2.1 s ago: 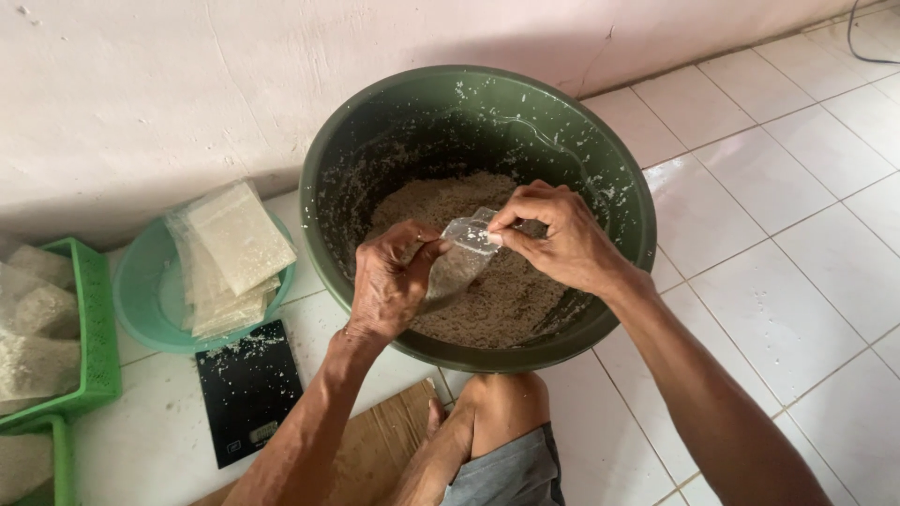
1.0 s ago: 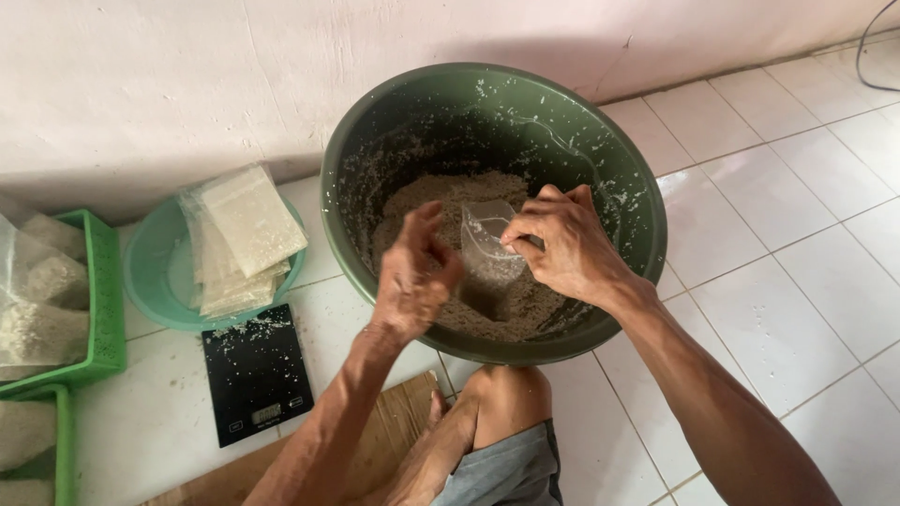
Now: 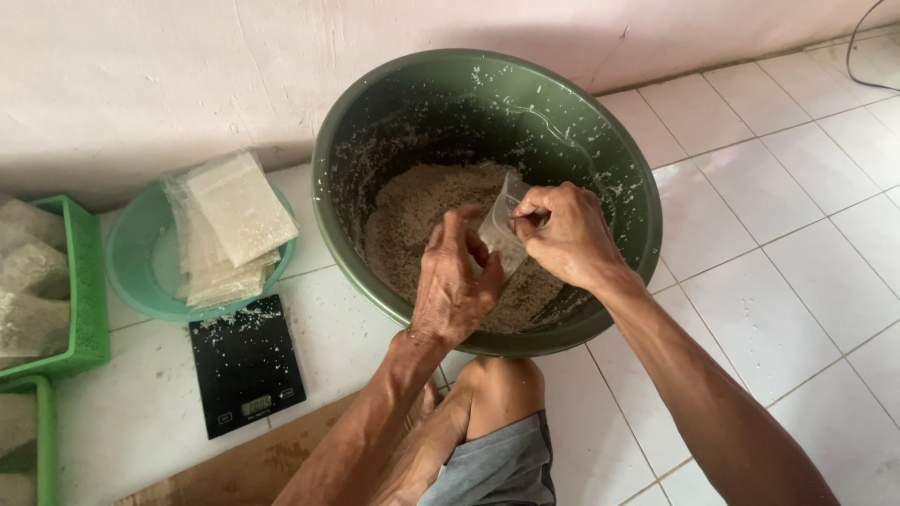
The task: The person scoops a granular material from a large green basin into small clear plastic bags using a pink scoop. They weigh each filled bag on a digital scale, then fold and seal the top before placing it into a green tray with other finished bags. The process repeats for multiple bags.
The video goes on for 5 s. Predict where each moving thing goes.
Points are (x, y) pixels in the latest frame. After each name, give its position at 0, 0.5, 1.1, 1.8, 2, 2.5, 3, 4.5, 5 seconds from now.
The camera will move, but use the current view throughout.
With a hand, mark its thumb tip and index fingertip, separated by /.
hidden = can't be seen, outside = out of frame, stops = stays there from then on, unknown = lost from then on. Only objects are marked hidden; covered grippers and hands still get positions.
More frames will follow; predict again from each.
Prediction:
clear plastic zip bag: (503, 232) (504, 232) (501, 176) (420, 157) (386, 153) (313, 185) (178, 289) (207, 332) (210, 331)
left hand: (496, 262)/(482, 213) (462, 224)/(423, 172) (513, 246)/(471, 213) (462, 247)/(358, 168) (428, 218)/(347, 179) (341, 270)/(268, 165) (231, 338)/(188, 271) (235, 355)/(196, 314) (136, 406)/(108, 395)
right hand: (519, 227)/(514, 223) (530, 206)/(531, 213) (538, 146)/(529, 143) (446, 110)/(445, 102) (402, 125)/(404, 123) (319, 121)/(324, 123) (175, 265)/(174, 264) (223, 323)/(204, 316) (358, 349)/(359, 345)

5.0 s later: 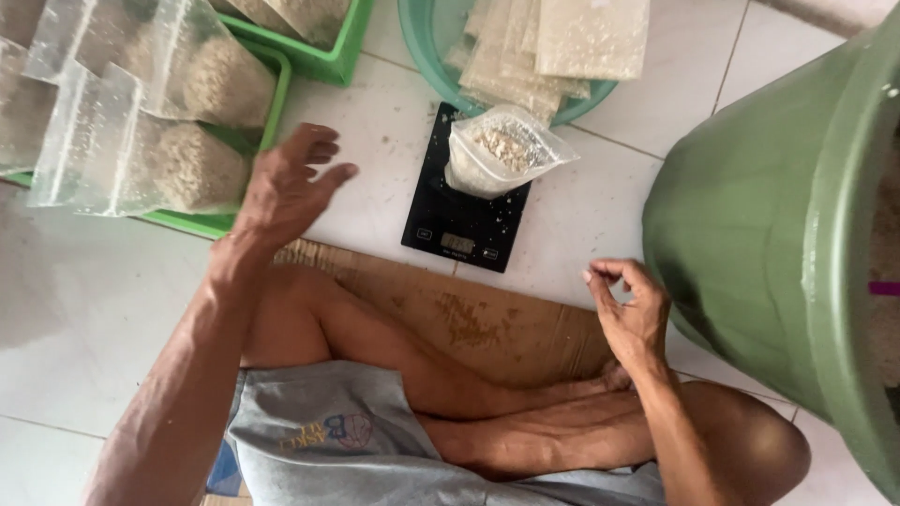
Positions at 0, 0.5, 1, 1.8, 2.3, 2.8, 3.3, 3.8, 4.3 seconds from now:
left hand: (358, 172)/(339, 139) (344, 162)/(335, 154) (344, 158)/(337, 150) (398, 175)/(390, 157) (704, 349)/(654, 240) unknown
right hand: (588, 271)/(593, 268) (590, 268)/(591, 275) (609, 263)/(603, 277) (615, 269)/(631, 240) (690, 310)/(669, 251) outside outside unknown

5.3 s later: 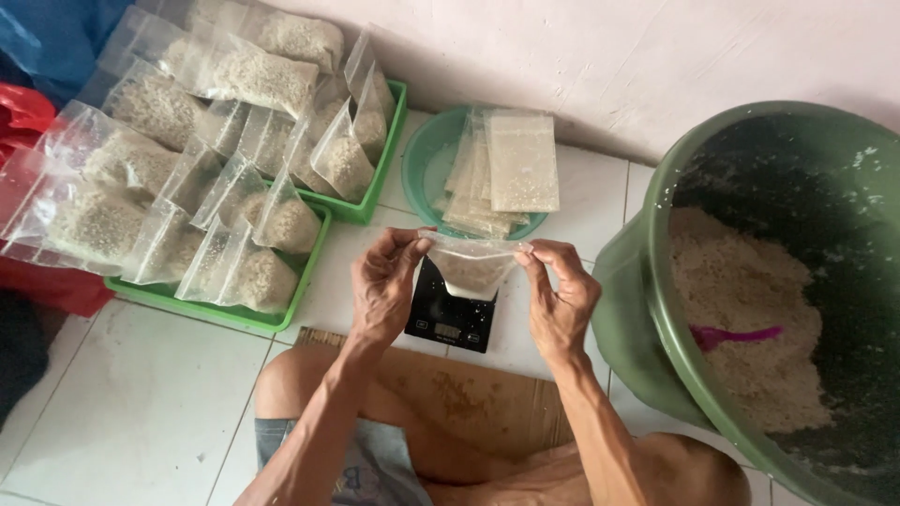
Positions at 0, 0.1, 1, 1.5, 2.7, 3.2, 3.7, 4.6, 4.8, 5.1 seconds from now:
clear plastic zip bag: (471, 266) (477, 273) (575, 435) (549, 462) (519, 401) (513, 374) (507, 383) (473, 381) (470, 383) (458, 372)
left hand: (425, 239)/(431, 239) (433, 245)/(438, 240) (587, 374)/(588, 380) (582, 404)/(570, 415) (531, 363)/(527, 367) (499, 336)/(495, 345) (498, 345)/(503, 352) (460, 346)/(461, 353) (450, 347)/(450, 355) (420, 336)/(420, 345)
right hand: (520, 254)/(521, 258) (533, 258)/(536, 265) (627, 392)/(621, 405) (601, 417)/(609, 416) (544, 380)/(546, 372) (527, 356)/(526, 354) (522, 361)/(520, 360) (500, 364)/(496, 364) (495, 359)/(491, 361) (500, 349)/(495, 351)

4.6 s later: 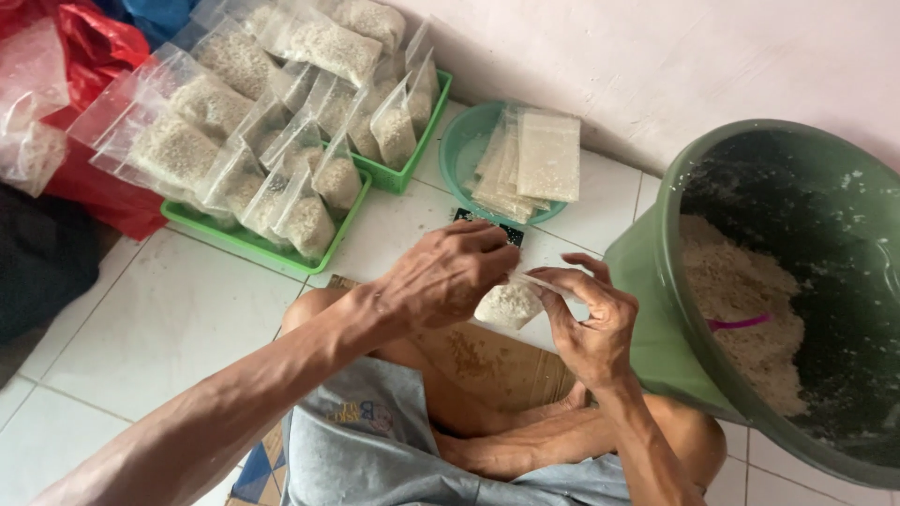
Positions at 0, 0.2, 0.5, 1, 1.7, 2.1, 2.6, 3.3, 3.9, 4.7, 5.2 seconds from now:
clear plastic zip bag: (510, 298) (508, 287) (485, 261) (357, 202) (263, 135) (218, 106) (184, 79) (186, 51) (223, 38) (258, 41) (286, 41)
left hand: (502, 270)/(501, 276) (498, 262)/(496, 269) (477, 246)/(474, 256) (420, 233)/(414, 216) (356, 185)/(348, 195) (314, 165)/(309, 141) (288, 149)/(288, 156) (265, 130)/(274, 142) (270, 100)/(272, 107) (222, 41)/(231, 61) (265, 47)/(253, 51)
right hand: (536, 284)/(534, 281) (534, 275)/(532, 274) (541, 264)/(537, 265) (498, 238)/(486, 238) (407, 193)/(385, 186) (386, 179)/(378, 164) (357, 185)/(357, 175) (326, 156)/(330, 158) (360, 122)/(356, 114) (308, 156)/(336, 110) (323, 104)/(349, 65)

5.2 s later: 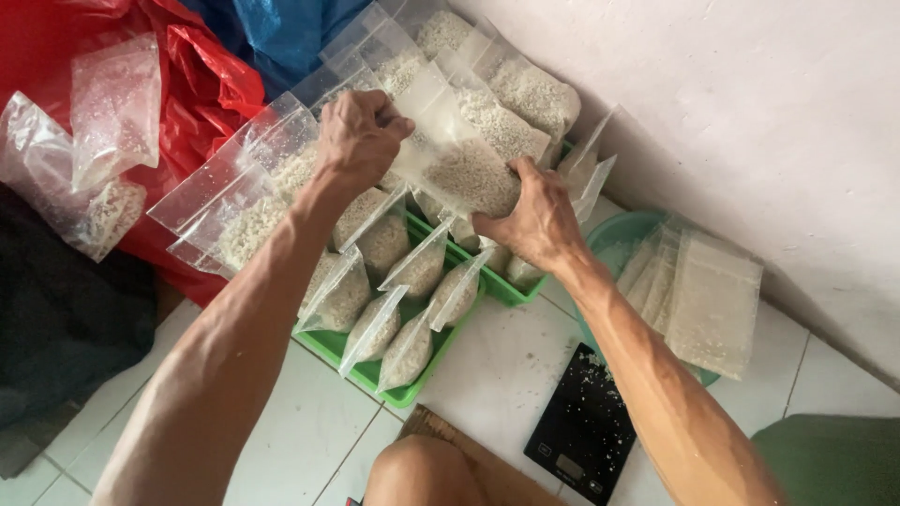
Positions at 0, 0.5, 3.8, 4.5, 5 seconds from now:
clear plastic zip bag: (453, 157) (448, 170) (448, 183) stops
left hand: (408, 127)/(394, 137) (403, 150)/(405, 139) outside outside outside
right hand: (467, 222)/(508, 169) (466, 227)/(493, 181) (527, 504)/outside outside outside

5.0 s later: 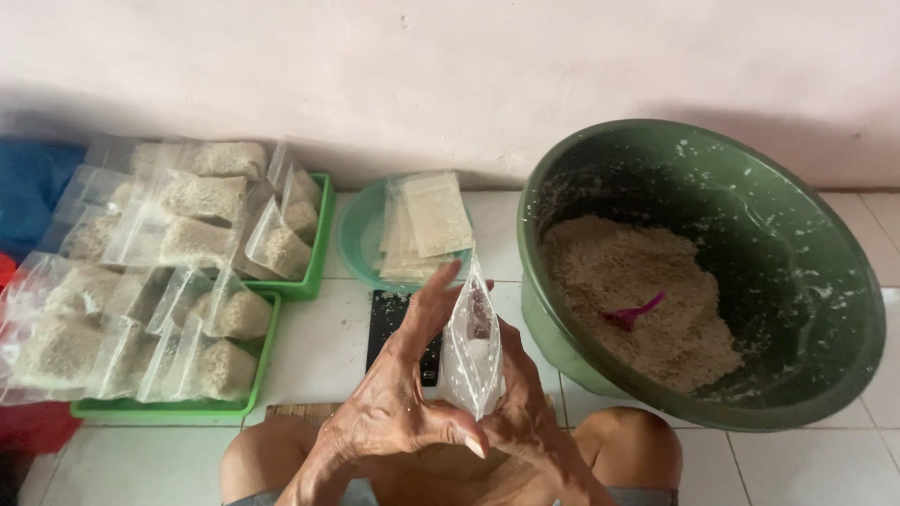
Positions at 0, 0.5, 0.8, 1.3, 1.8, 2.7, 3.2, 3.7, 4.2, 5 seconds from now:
clear plastic zip bag: (472, 342) (629, 258) (675, 227) (629, 203) (613, 204) (614, 209) (618, 224) (617, 230) (614, 226) (614, 222)
pink plastic scoop: (633, 312) (633, 312) (632, 312) (632, 311) (607, 317) (593, 294) (678, 264) (647, 218) (631, 223) (640, 310)
left hand: (473, 450)/(449, 264) (664, 353)/(657, 187) (717, 285)/(702, 191) (652, 251)/(626, 174) (637, 248)/(601, 180) (633, 249)/(601, 183) (632, 263)/(600, 197) (622, 272)/(598, 205) (617, 258)/(596, 209) (621, 257)/(592, 202)
right hand: (461, 431)/(481, 304) (567, 329)/(613, 254) (613, 319)/(657, 234) (654, 302)/(663, 282) (642, 318)/(620, 311) (590, 283)/(600, 295) (722, 256)/(716, 267) (700, 193)/(695, 212) (685, 214)/(689, 223) (683, 309)/(691, 312)

